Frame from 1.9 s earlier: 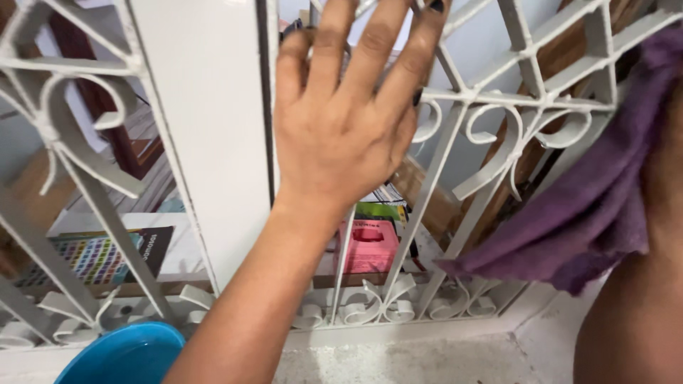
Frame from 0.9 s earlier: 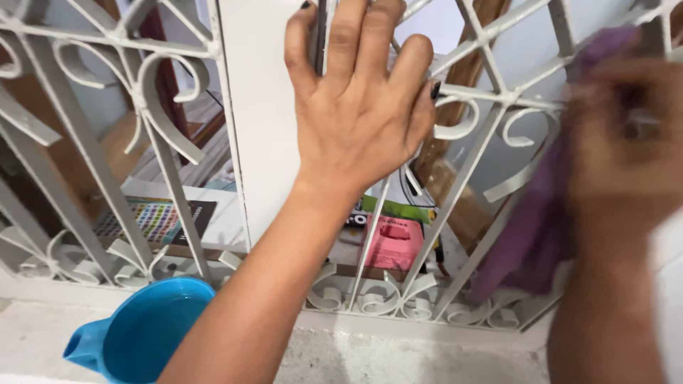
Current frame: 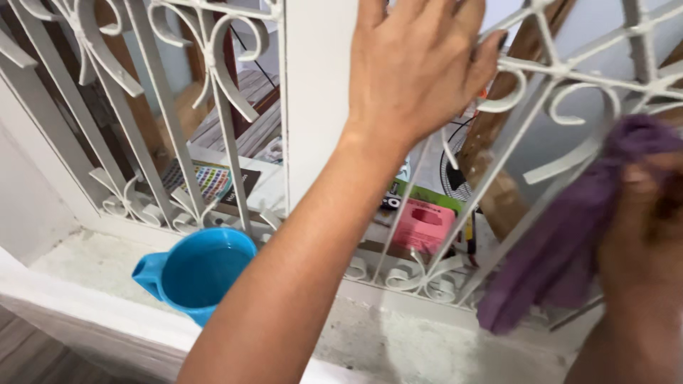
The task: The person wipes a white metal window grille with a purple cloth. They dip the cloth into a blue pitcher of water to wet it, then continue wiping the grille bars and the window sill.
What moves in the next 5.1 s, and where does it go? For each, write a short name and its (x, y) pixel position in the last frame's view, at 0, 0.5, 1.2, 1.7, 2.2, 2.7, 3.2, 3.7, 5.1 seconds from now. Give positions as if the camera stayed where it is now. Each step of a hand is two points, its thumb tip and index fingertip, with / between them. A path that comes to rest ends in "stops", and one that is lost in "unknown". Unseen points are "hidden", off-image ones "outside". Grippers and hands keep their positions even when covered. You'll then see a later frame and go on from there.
purple cloth: (571, 224) (551, 199) (523, 163) (517, 222) (519, 216) (501, 78) (559, 102) (496, 104) hidden
left hand: (494, 34)/(471, 0) (445, 63)/(467, 25) (339, 27)/outside (340, 30)/outside (332, 41)/outside (328, 48)/outside (339, 48)/outside (337, 46)/outside (349, 52)/outside

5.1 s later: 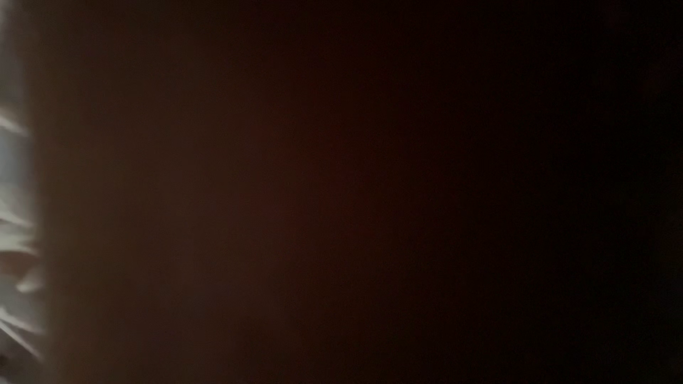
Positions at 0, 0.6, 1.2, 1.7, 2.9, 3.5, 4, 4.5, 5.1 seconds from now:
purple cloth: hidden (553, 153) (612, 130) (591, 251) (553, 159) (537, 176) (536, 183) (539, 189) (545, 191)
left hand: (401, 261)/(332, 111) (367, 227)/(315, 113) (382, 213)/(316, 156) (378, 209)/(314, 149) (386, 192)/(317, 132) (383, 193)/(318, 137) (387, 201)/(318, 133) (390, 205)/(323, 145) (396, 205)/(336, 140)
right hand: (511, 231)/(560, 154) (479, 252)/(508, 163) (540, 180)/(554, 159) (589, 228)/(592, 208) (562, 185)/(571, 169) (547, 198)/(551, 187) (480, 224)/(497, 206) (513, 222)/(523, 207) (543, 213)/(545, 199)

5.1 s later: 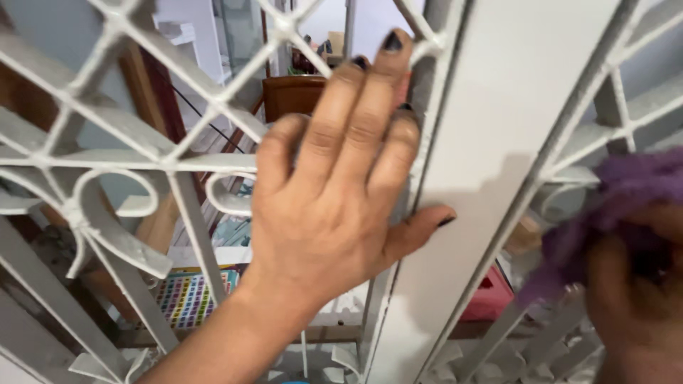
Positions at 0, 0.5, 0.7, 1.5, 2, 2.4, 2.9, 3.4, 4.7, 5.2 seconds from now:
purple cloth: (608, 208) (588, 202) (589, 222) (612, 237) (590, 241) (564, 211) (555, 209) (559, 191) (577, 234) (522, 187)
left hand: (447, 196)/(398, 117) (441, 200)/(394, 126) (443, 196)/(393, 122) (431, 187)/(369, 112) (417, 184)/(360, 115) (420, 180)/(364, 113) (414, 186)/(367, 116) (401, 193)/(360, 120) (415, 206)/(369, 127) (297, 197)/(248, 99)
right hand: (600, 231)/(607, 217) (566, 239)/(580, 224) (585, 240)/(589, 222) (571, 252)/(586, 239) (542, 250)/(546, 242) (536, 229)/(559, 223) (535, 220)/(553, 210) (552, 207)/(578, 193) (552, 197)/(589, 190) (447, 226)/(477, 159)

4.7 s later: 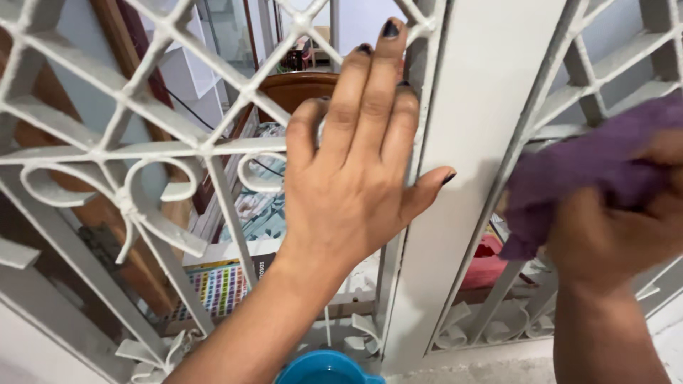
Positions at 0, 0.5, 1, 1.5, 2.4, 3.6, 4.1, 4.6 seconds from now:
purple cloth: (587, 171) (536, 134) (502, 149) (573, 162) (604, 68) (648, 68) (648, 74) (662, 96)
left hand: (443, 160)/(400, 91) (344, 160)/(296, 72) (317, 117)/(287, 82) (296, 124)/(264, 116) (475, 108)/(509, 33) (503, 117)/(531, 32) (501, 113)/(527, 34) (503, 115)/(532, 41)
right hand: (561, 142)/(595, 130) (469, 181)/(493, 114) (442, 180)/(462, 126) (542, 181)/(559, 136) (573, 87)/(594, 33) (575, 98)/(593, 23) (567, 85)/(586, 4) (575, 102)/(591, 53)

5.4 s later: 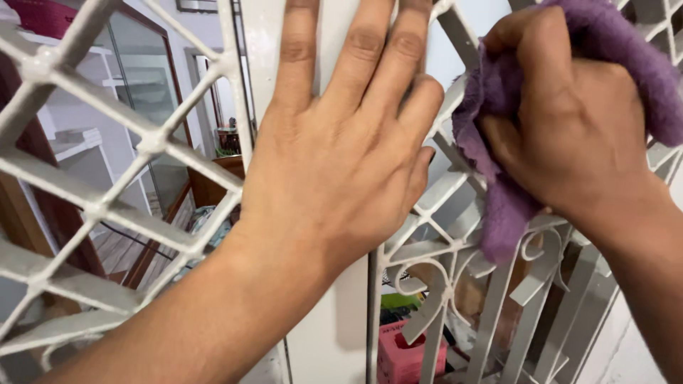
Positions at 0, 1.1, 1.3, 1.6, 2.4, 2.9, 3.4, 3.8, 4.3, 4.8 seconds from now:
purple cloth: (539, 91) (569, 108) (620, 136) (588, 128) (568, 132) (606, 95) (619, 93) (630, 79) (682, 34) (663, 83)
left hand: (424, 153)/(403, 87) (409, 139)/(392, 61) (418, 129)/(419, 64) (485, 96)/(507, 38) (458, 98)/(466, 65) (468, 97)/(472, 56) (464, 96)/(474, 53) (475, 88)/(479, 35) (505, 101)/outside (516, 103)/outside
right hand: (492, 103)/(509, 42) (521, 130)/(523, 97) (544, 147)/(541, 110) (508, 141)/(533, 79) (537, 141)/(557, 81) (571, 87)/(602, 32) (574, 84)/(596, 33) (573, 65)/(607, 23) (587, 49)/outside (581, 106)/(603, 35)

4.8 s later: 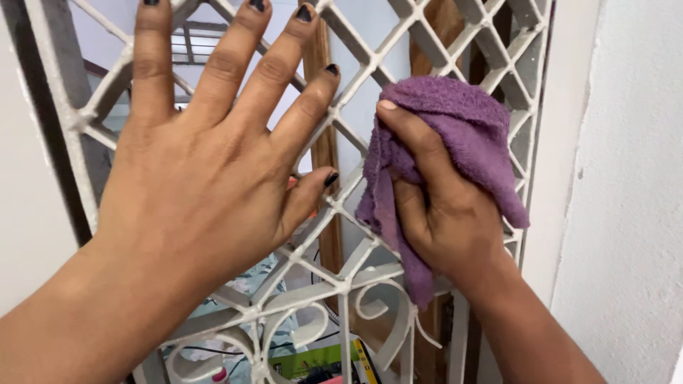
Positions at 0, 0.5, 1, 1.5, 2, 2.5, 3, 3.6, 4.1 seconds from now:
purple cloth: (443, 149) (420, 134) (400, 114) (397, 110) (483, 200) (519, 195) (506, 209) (480, 216) (462, 231)
left hand: (326, 169)/(317, 76) (339, 170)/(325, 83) (325, 169)/(309, 101) (295, 167)/(290, 103) (301, 160)/(296, 95) (367, 186)/(383, 107) (350, 162)/(373, 109) (362, 158)/(383, 107) (365, 162)/(392, 104)
right hand: (395, 168)/(383, 111) (398, 161)/(384, 87) (356, 141)/(340, 76) (352, 125)/(337, 63) (459, 188)/(434, 153) (508, 194)/(477, 149) (494, 204)/(473, 159) (465, 221)/(433, 172) (445, 227)/(453, 180)

